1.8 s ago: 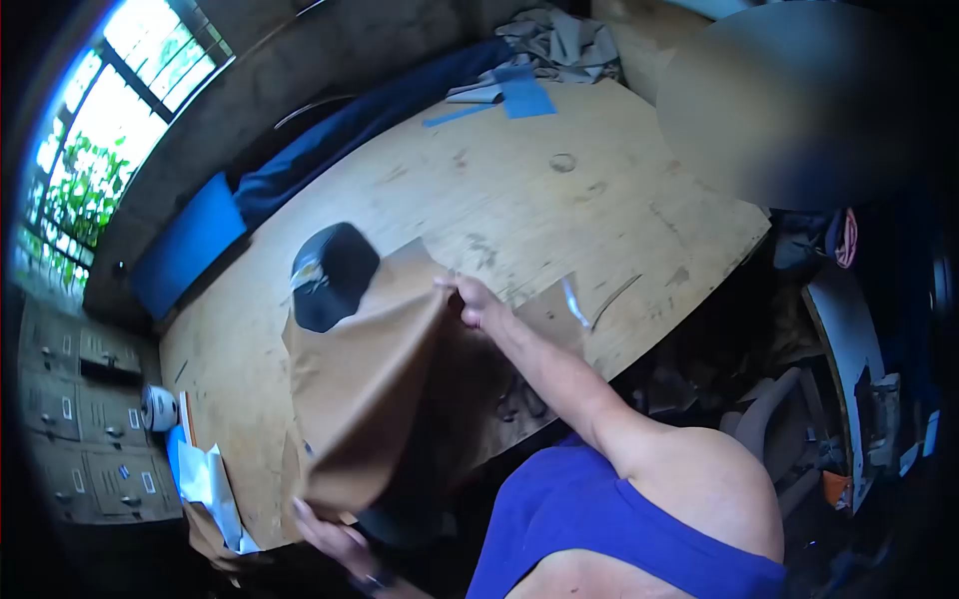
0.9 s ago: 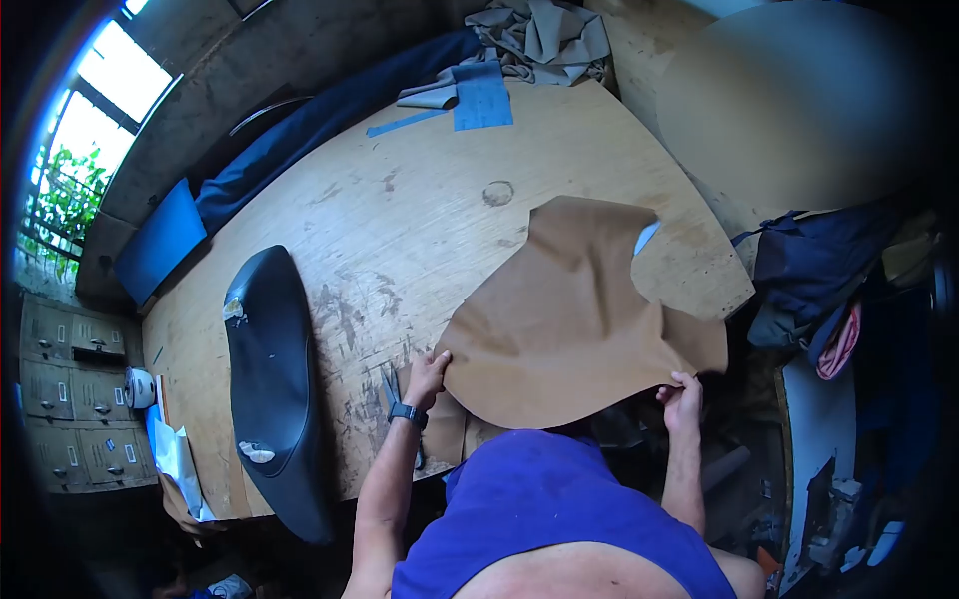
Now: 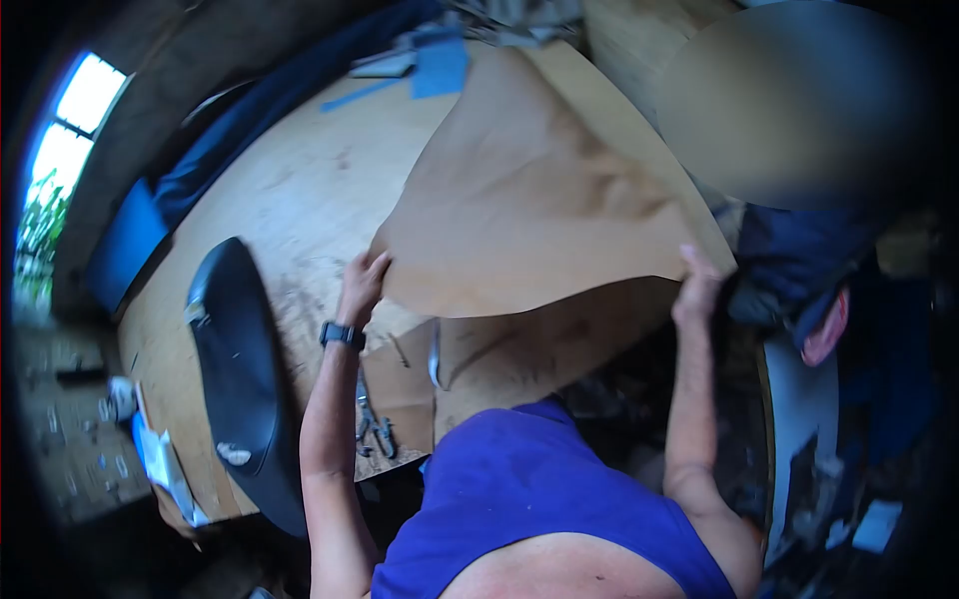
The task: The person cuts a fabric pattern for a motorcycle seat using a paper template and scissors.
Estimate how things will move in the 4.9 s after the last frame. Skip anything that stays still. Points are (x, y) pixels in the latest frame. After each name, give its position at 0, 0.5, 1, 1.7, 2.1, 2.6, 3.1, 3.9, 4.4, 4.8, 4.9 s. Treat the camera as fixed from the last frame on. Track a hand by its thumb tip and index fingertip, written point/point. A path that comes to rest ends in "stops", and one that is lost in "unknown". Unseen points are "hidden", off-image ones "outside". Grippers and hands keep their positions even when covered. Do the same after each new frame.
brown leatherette panel with white backing: (524, 210) (511, 239) (485, 215) (487, 208) (481, 207) (478, 214) (482, 204) (478, 209) (459, 222) (458, 220) (451, 222)
left hand: (386, 250)/(388, 259) (406, 331)/(387, 307) (385, 310)/(393, 312) (403, 316)/(404, 323) (395, 303)/(392, 310) (393, 307)/(392, 318) (394, 307)/(393, 318) (393, 307)/(392, 318) (390, 307)/(390, 317) (389, 307)/(389, 316) (383, 300)/(378, 303)
right hand: (684, 246)/(680, 241) (636, 241)/(627, 252) (517, 141)/(519, 126) (535, 128)/(540, 121) (533, 118)/(540, 115) (531, 115)/(535, 114) (528, 116)/(533, 114) (529, 116)/(535, 109) (467, 211)/(469, 181) (467, 216)/(468, 181) (469, 220)/(469, 182)

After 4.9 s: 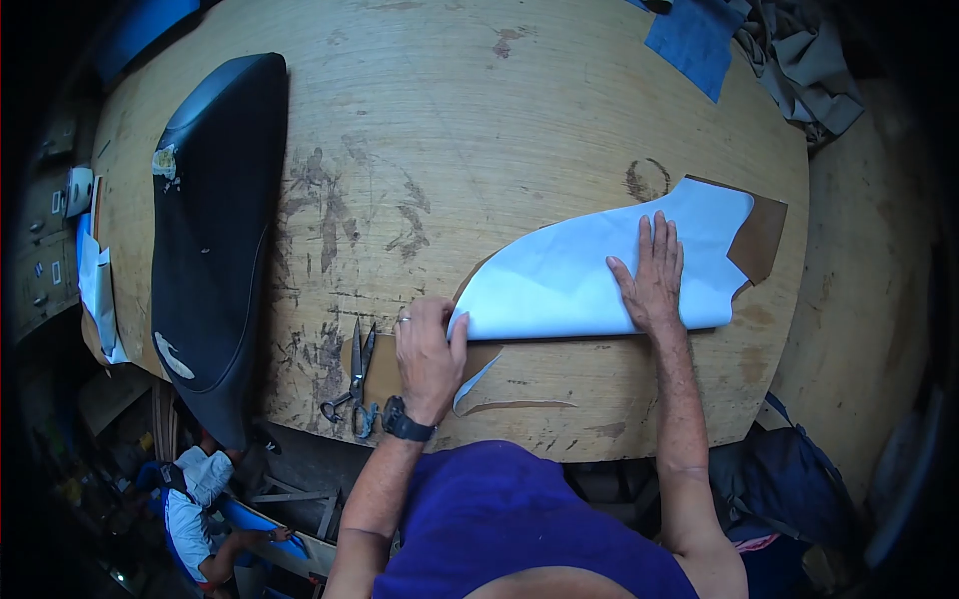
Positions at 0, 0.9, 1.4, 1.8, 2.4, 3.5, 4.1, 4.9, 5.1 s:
brown leatherette panel with white backing: (607, 273) (599, 274) (666, 263) (678, 265) (677, 257) (670, 260) (629, 209) (591, 179) (606, 186)
left hand: (460, 316)/(449, 310) (544, 335)/(530, 283) (579, 300)/(588, 272) (591, 266)/(606, 252) (595, 247)/(599, 231) (590, 242)/(578, 226) (550, 216)/(537, 224) (520, 133)/(504, 139) (500, 126)/(483, 119)

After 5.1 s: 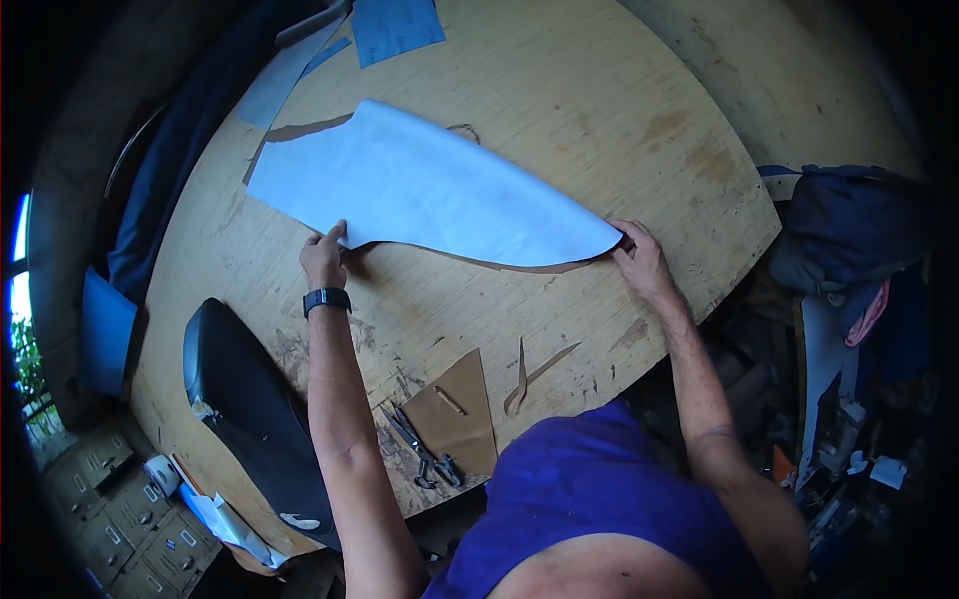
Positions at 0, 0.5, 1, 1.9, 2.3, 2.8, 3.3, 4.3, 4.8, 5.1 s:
brown leatherette panel with white backing: (424, 187) (400, 242) (411, 235) (401, 235) (401, 231) (397, 234) (395, 235) (398, 233) (410, 233) (409, 232)
left hand: (342, 223)/(333, 228) (321, 339)/(297, 346) (403, 273)/(399, 250) (388, 283)/(388, 258) (378, 275)/(381, 253) (359, 286)/(368, 273) (350, 287)/(353, 273) (358, 290)/(360, 274) stops
right hand: (619, 250)/(614, 224) (594, 152)/(594, 139) (574, 182)/(581, 192) (570, 175)/(584, 188) (571, 174)/(578, 184) (574, 182)/(580, 189) (571, 182)/(575, 184) (572, 176)/(575, 183) (572, 184)/(581, 189) (574, 177)/(589, 167)

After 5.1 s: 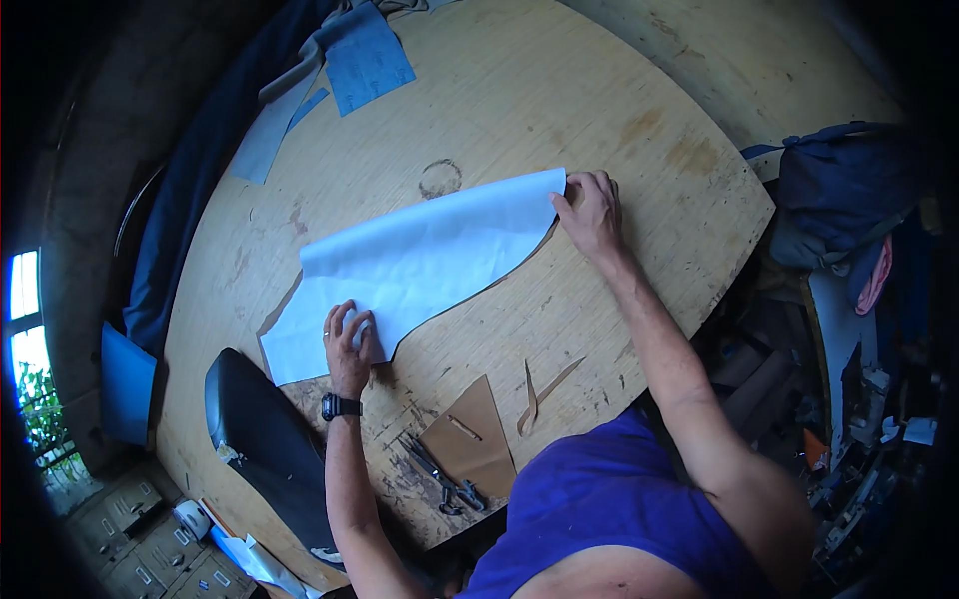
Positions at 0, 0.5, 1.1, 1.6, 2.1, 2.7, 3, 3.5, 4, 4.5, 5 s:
brown leatherette panel with white backing: (408, 270) (406, 267) (405, 274) (383, 262) (383, 262) (383, 262) (383, 262) (383, 262) (398, 260) stops
large metal scissors: (441, 476) (441, 476) (441, 476) (441, 476) (437, 482) (449, 476) (444, 482) (461, 483) (526, 425) (479, 381) (467, 335)
left hand: (365, 330)/(367, 314) (365, 330)/(367, 315) (368, 328)/(363, 315) (367, 463)/(359, 456) (441, 545)/(437, 539) (416, 532)/(413, 526) (429, 525)/(427, 518) (391, 370)/(396, 361) (479, 266)/(494, 257) (483, 265)/(500, 251) (507, 242)/(516, 232)
right hand: (553, 195)/(566, 184) (469, 221)/(486, 175) (505, 216)/(529, 173) (462, 503)/(448, 499) (451, 509)/(446, 502) (480, 493)/(469, 486) (477, 506)/(468, 498) (492, 507)/(491, 490) (509, 473)/(521, 471) (461, 410)/(454, 422) (442, 354)/(433, 365)

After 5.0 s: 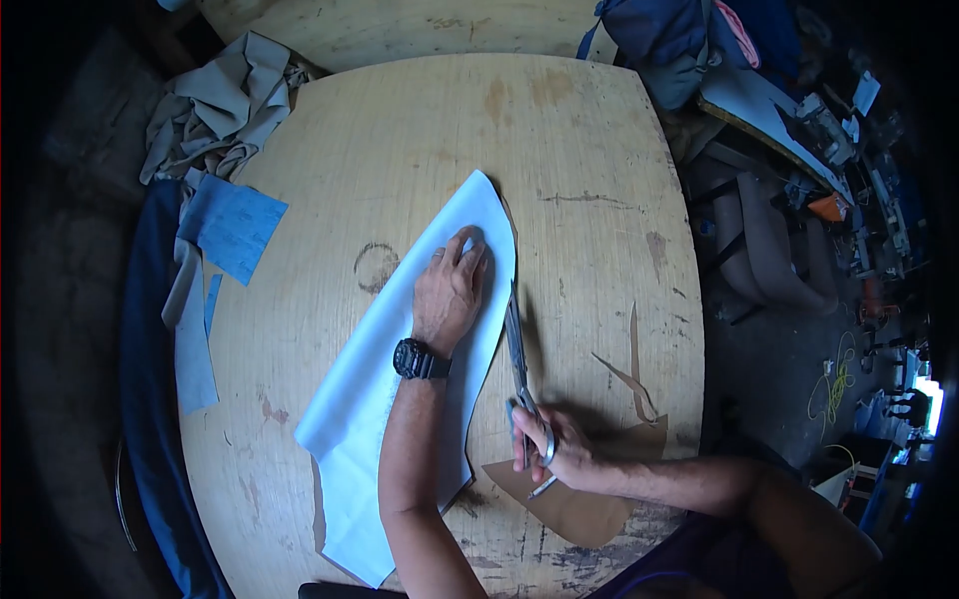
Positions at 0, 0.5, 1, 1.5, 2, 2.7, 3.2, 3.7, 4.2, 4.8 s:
brown leatherette panel with white backing: (397, 374) (397, 383) (395, 389) (396, 384) (395, 382) (392, 382) (390, 381) (389, 372) (396, 363) (402, 346)
large metal scissors: (521, 377) (512, 335) (513, 335) (521, 318) (524, 311) (534, 289) (531, 270) (530, 252) (536, 240) (549, 226)
left hand: (480, 263)/(479, 247) (476, 263)/(478, 246) (475, 265)/(478, 248) (474, 266)/(478, 247) (473, 268)/(479, 247) (474, 265)/(478, 246) (474, 263)/(475, 242) (477, 264)/(456, 227) stops
right hand: (516, 412)/(515, 436) (500, 350)/(505, 383) (503, 350)/(510, 379) (510, 330)/(523, 361) (511, 330)/(530, 360) (519, 313)/(546, 337) (516, 294)/(551, 320) (518, 282)/(555, 306) (526, 271)/(566, 294) (546, 252)/(584, 269)

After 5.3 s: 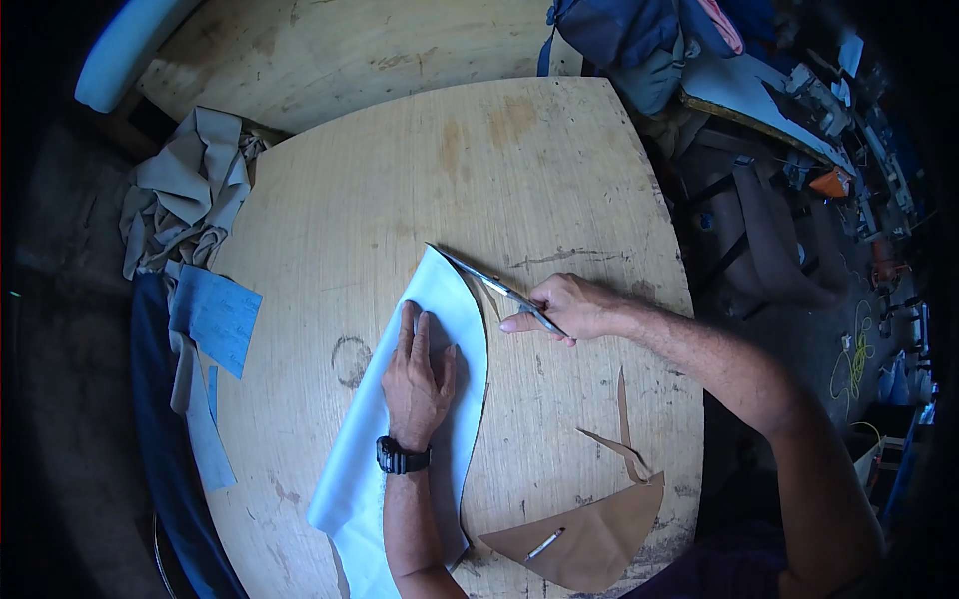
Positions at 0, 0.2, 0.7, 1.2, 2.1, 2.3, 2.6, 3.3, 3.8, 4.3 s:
brown leatherette panel with white backing: (384, 442) (384, 441) (397, 455) (401, 419) (381, 382) (375, 377) (375, 380) (356, 372) (384, 508) outside
large metal scissors: (506, 292) (510, 287) (592, 263) (571, 280) (502, 225) (496, 233) (489, 238) (517, 202) (521, 181) (521, 181)
left hand: (445, 350)/(422, 312) (445, 350)/(423, 314) (436, 333)/(432, 325) (422, 252)/(419, 255) (427, 253)/(408, 245) (424, 251)/(386, 239) (424, 255)/(383, 244) (372, 263)/(330, 263) (642, 485)/(626, 484) (579, 548)/(569, 476)
right hand: (503, 330)/(553, 331) (511, 324)/(558, 323) (615, 275)/(614, 312) (607, 302)/(612, 314) (554, 229)/(547, 195) (550, 236)/(539, 205) (540, 242)/(526, 212) (558, 204)/(551, 184) (447, 265)/(417, 294) (601, 420)/(592, 464)

